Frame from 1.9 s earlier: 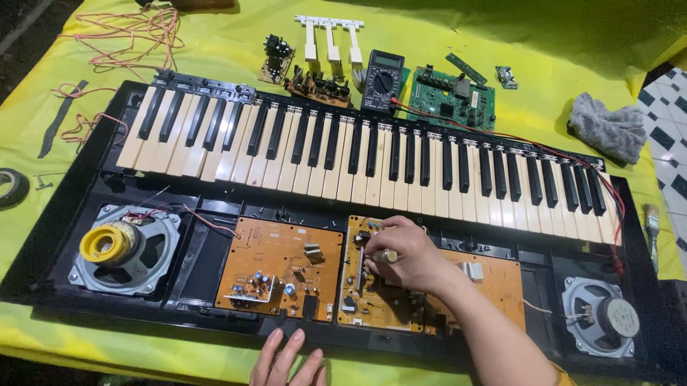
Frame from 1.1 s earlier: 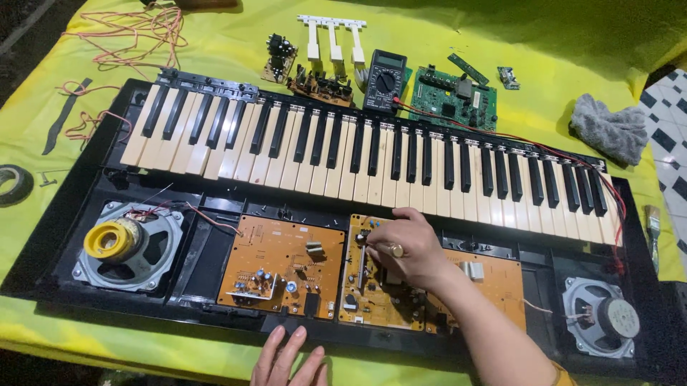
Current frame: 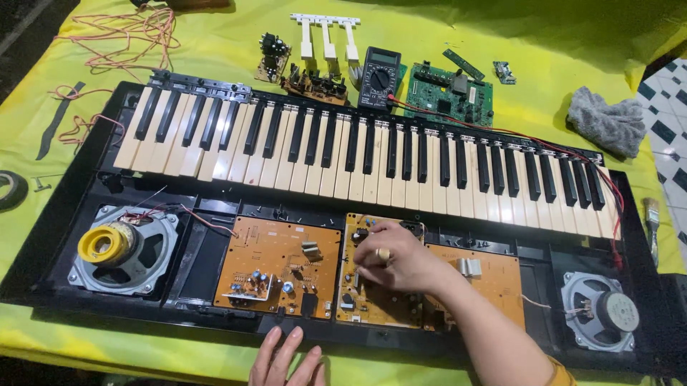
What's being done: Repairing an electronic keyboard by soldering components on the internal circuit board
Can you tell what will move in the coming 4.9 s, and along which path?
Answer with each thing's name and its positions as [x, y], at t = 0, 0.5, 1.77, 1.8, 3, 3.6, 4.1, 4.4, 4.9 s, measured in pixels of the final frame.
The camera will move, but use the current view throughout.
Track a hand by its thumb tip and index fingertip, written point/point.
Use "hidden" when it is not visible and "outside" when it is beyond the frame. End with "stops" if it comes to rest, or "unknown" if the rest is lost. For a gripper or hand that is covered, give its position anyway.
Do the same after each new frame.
clear tester screwdriver with brass cap: [376, 258] [385, 232] [370, 244] [371, 244] [390, 237] [397, 236] [405, 228] [401, 226] [378, 252]
right hand: [356, 269]/[357, 262] [374, 244]/[377, 242] [366, 268]/[381, 266] [366, 263]/[378, 263] [376, 252]/[383, 249] [381, 250]/[380, 244] [391, 249]/[390, 242] [390, 248]/[389, 241] [363, 265]/[371, 263]

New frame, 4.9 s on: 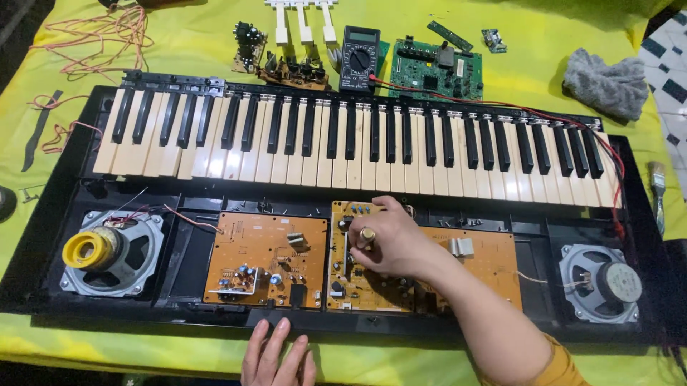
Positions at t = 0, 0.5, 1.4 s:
clear tester screwdriver with brass cap: [364, 239] [369, 225] [363, 236]
right hand: [349, 253]/[357, 250] [356, 250]/[357, 236] [349, 256]/[351, 245]

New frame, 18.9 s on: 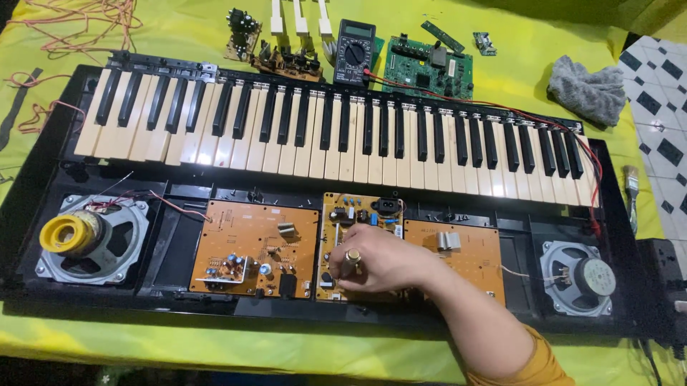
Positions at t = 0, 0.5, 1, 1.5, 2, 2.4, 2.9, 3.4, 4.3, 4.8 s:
clear tester screwdriver with brass cap: [348, 264] [343, 250] [351, 238] [356, 235] [344, 242] [376, 221] [422, 254] [414, 264] [414, 282] [419, 280]
right hand: [338, 288]/[337, 282] [328, 272]/[337, 269] [332, 262]/[338, 258] [333, 249]/[338, 243] [334, 250]/[329, 245] [347, 234]/[351, 229] [394, 257]/[400, 255] [385, 256]/[391, 255] [391, 268]/[391, 274] [390, 270]/[393, 279]

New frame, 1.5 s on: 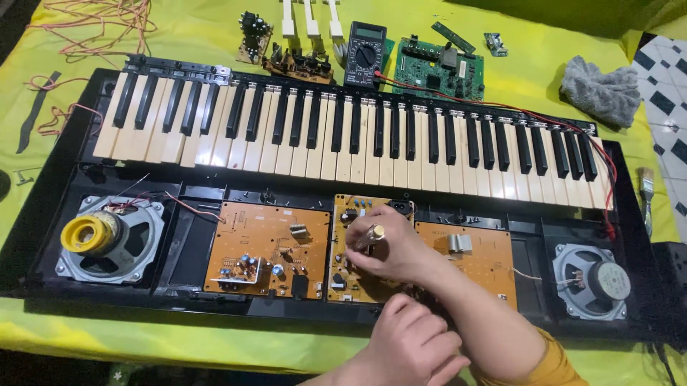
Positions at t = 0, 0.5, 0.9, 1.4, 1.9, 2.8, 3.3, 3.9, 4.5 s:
clear tester screwdriver with brass cap: [367, 238] [355, 244] [388, 225] [433, 258] [426, 268] [425, 285] [431, 284] [429, 288] [435, 294]
left hand: [470, 350]/[446, 346] [462, 334]/[444, 333] [447, 327]/[442, 323] [449, 319]/[447, 320] [444, 330]/[434, 336] [441, 332]/[434, 336] [443, 336]/[436, 336] [441, 337]/[444, 328] [438, 330]/[444, 326]
right hand: [345, 252]/[350, 246] [345, 253]/[340, 248] [359, 238]/[364, 233] [405, 260]/[412, 258] [396, 259]/[402, 258] [403, 271]/[403, 277] [401, 274]/[405, 282] [398, 286]/[401, 283] [409, 291]/[410, 293]

